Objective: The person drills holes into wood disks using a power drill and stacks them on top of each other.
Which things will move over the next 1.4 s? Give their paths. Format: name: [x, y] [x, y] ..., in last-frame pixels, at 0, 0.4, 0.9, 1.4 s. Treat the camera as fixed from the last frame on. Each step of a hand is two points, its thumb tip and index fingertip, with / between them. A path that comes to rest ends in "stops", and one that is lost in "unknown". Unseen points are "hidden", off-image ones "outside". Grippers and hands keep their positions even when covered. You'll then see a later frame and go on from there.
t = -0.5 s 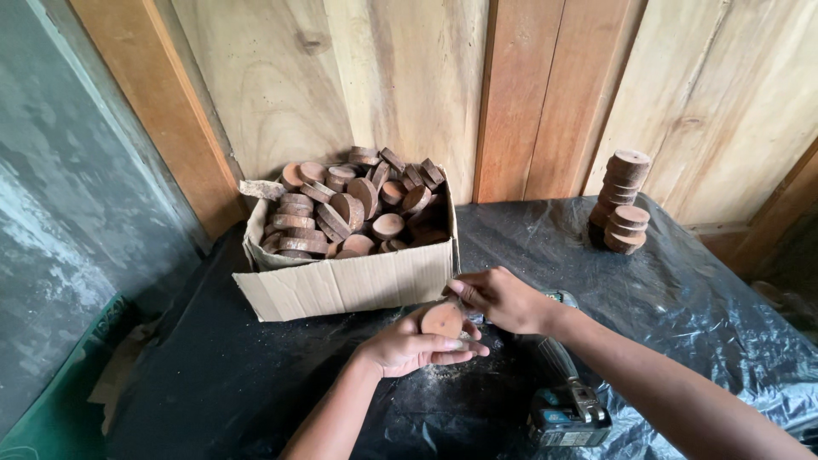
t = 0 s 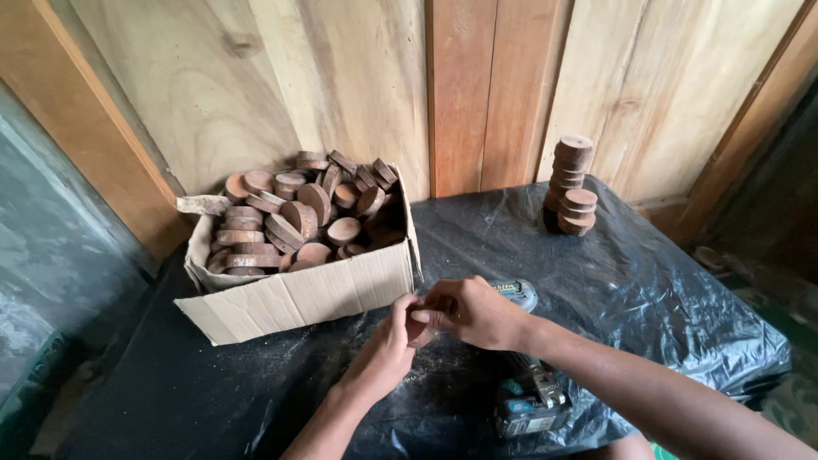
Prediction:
round wood disk: [421, 327] [443, 300] [473, 263] [533, 228]
left hand: [417, 336]/[417, 298] [443, 293]/[438, 269] [455, 274]/[469, 230] [515, 245]/[524, 193]
right hand: [417, 318]/[418, 313] [459, 268]/[431, 279] [489, 245]/[466, 242] [535, 233]/[532, 215]

